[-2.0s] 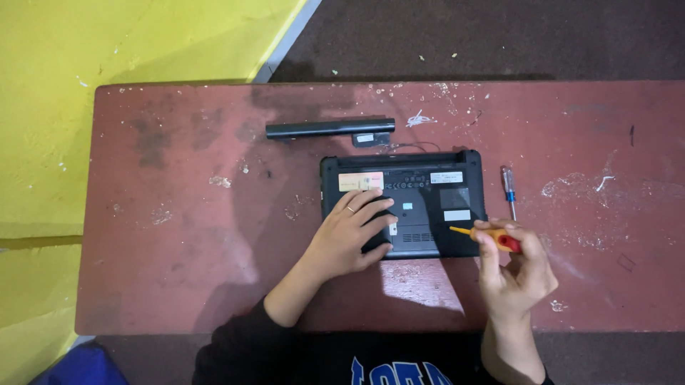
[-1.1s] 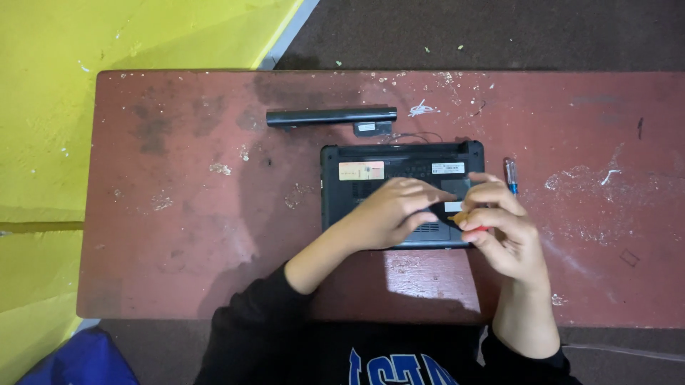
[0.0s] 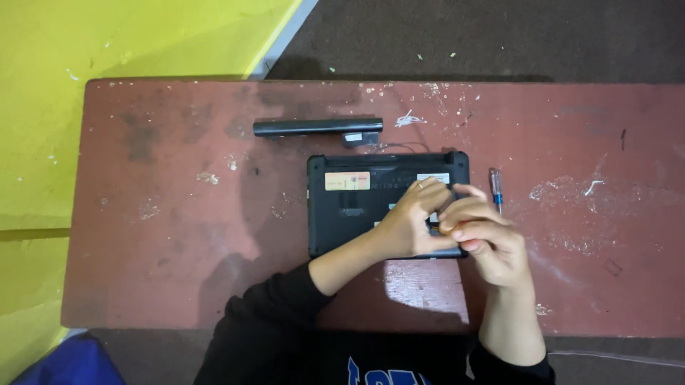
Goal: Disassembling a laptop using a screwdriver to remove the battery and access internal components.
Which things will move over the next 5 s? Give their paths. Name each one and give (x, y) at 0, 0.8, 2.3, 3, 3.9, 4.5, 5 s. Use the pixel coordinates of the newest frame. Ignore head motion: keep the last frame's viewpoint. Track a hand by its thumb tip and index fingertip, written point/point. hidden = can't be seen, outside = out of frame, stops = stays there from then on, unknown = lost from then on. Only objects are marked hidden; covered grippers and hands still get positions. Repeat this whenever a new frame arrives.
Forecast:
orange screwdriver with red cap: (452, 229) (460, 223) (467, 219) (459, 225) (481, 227) (426, 251) (396, 236)
left hand: (466, 240)/(444, 220) (462, 238)/(460, 233) (460, 232)/(465, 227) (457, 240)/(455, 238) (409, 219)/(426, 192) (369, 227)/(415, 172) (382, 229)/(414, 167)
right hand: (469, 248)/(450, 236) (479, 237)/(465, 222) (479, 229)/(479, 212) (480, 238)/(467, 228) (468, 231)/(494, 222) (414, 248)/(438, 247) (386, 240)/(397, 231)

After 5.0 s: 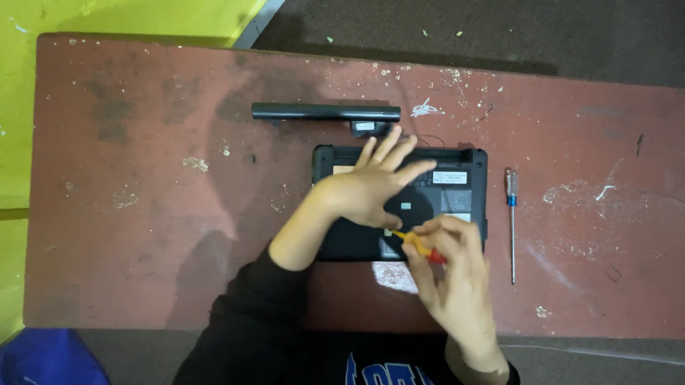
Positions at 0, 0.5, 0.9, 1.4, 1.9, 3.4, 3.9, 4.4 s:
orange screwdriver with red cap: (420, 246) (419, 237) (428, 247) (424, 234) (417, 249) (425, 235) (425, 246) (528, 232)
left hand: (393, 229)/(433, 164) (412, 251)/(411, 248) (418, 264)/(432, 245) (416, 254)/(433, 226) (407, 262)/(410, 252) (418, 262)/(413, 229) (420, 262)/(425, 239) (424, 253)/(422, 212)
right hand: (408, 250)/(420, 241) (402, 266)/(402, 253) (416, 261)/(404, 238) (438, 242)/(424, 228) (421, 284)/(410, 257) (431, 247)/(423, 223) (431, 272)/(414, 244) (563, 228)/(601, 209)

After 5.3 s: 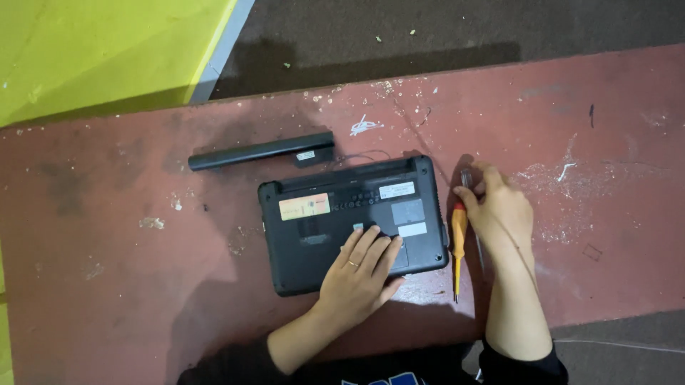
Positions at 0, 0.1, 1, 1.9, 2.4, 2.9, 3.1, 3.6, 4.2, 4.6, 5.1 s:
clear and blue handled screwdriver: (472, 209) (473, 210) (496, 221) (454, 280) (467, 271) (486, 253) (485, 246) (519, 233) (472, 230) (472, 238) (472, 247)
small black memory cover panel: (398, 258) (398, 258) (398, 258) (398, 258) (398, 258) (398, 258) (398, 258) (398, 258) (384, 239) (372, 255) (341, 246)
left hand: (403, 279)/(399, 239) (402, 278)/(400, 239) (399, 274)/(398, 238) (401, 275)/(400, 237) (399, 277)/(398, 239) (399, 280)/(396, 241) (399, 284)/(392, 240) (403, 283)/(388, 239) (395, 274)/(392, 251) (400, 281)/(386, 250) (358, 253)/(369, 246)
right hand: (458, 189)/(478, 175) (463, 188)/(474, 168) (520, 210)/(551, 202) (457, 285)/(471, 304) (472, 284)/(492, 285) (495, 250)/(533, 263) (504, 240)/(542, 245) (524, 203)/(536, 168) (448, 189)/(458, 168) (443, 186)/(450, 173) (442, 182)/(447, 174)

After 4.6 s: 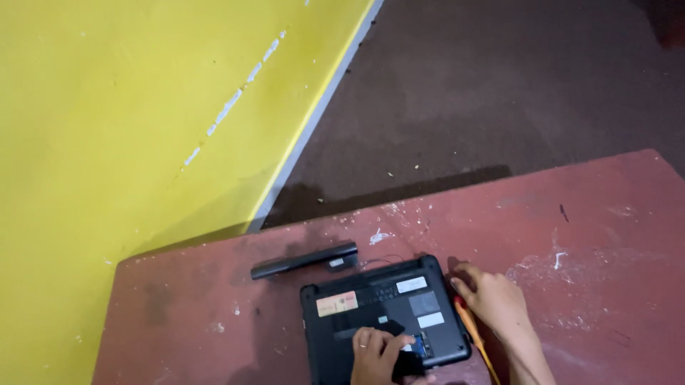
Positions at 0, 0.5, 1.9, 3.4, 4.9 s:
clear and blue handled screwdriver: (467, 309) (447, 294) stops
small black memory cover panel: (407, 361) (376, 356) (296, 343) (265, 312) (267, 313)
left hand: (427, 370)/(412, 343) (385, 341)/(395, 338) (304, 369)/(299, 336) (285, 336)/(277, 308) (375, 372)/(380, 350)
right hand: (454, 281)/(459, 271) (452, 278)/(457, 272) (457, 276)/(464, 275) (456, 274)/(465, 272) (436, 330)/(409, 302)

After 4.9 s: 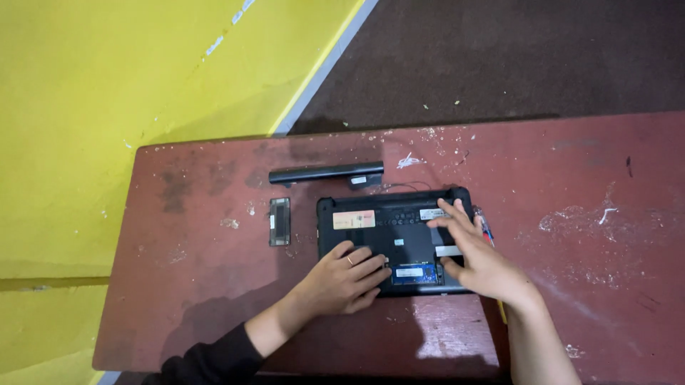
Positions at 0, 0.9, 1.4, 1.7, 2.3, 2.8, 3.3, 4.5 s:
blue RAM module: (413, 274) (413, 274) (413, 274) (413, 274) (419, 268) (328, 236) (323, 239) (259, 201)
left hand: (380, 290)/(389, 271) (384, 284)/(394, 276) (380, 289)/(390, 277) (399, 282)/(400, 253) (420, 264)/(416, 260) (332, 237)/(324, 228) (325, 269)/(337, 226) (281, 247)/(275, 199)
right hand: (448, 263)/(426, 232) (436, 279)/(426, 247) (438, 277)/(429, 251) (447, 256)/(437, 237) (446, 246)/(434, 229) (442, 247)/(434, 230) (443, 245)/(435, 229) (440, 232)/(436, 221)

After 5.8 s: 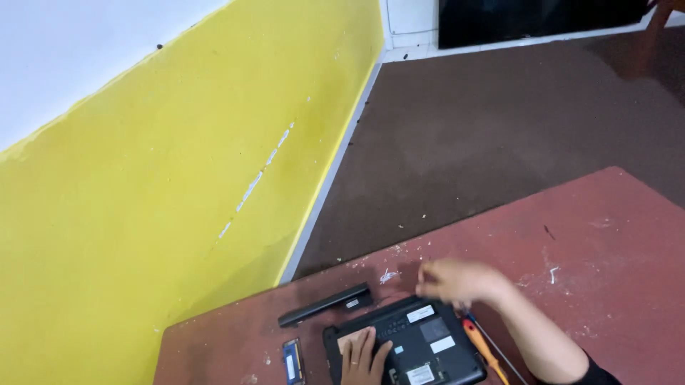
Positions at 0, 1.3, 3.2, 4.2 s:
black HP laptop: (405, 351) (405, 351) (347, 366) (387, 345)
left hand: (382, 357)/(390, 344) (432, 320)/(436, 312) unknown
right hand: (419, 291)/(423, 287) (426, 266)/(429, 271) outside/(378, 364) outside/(405, 346)

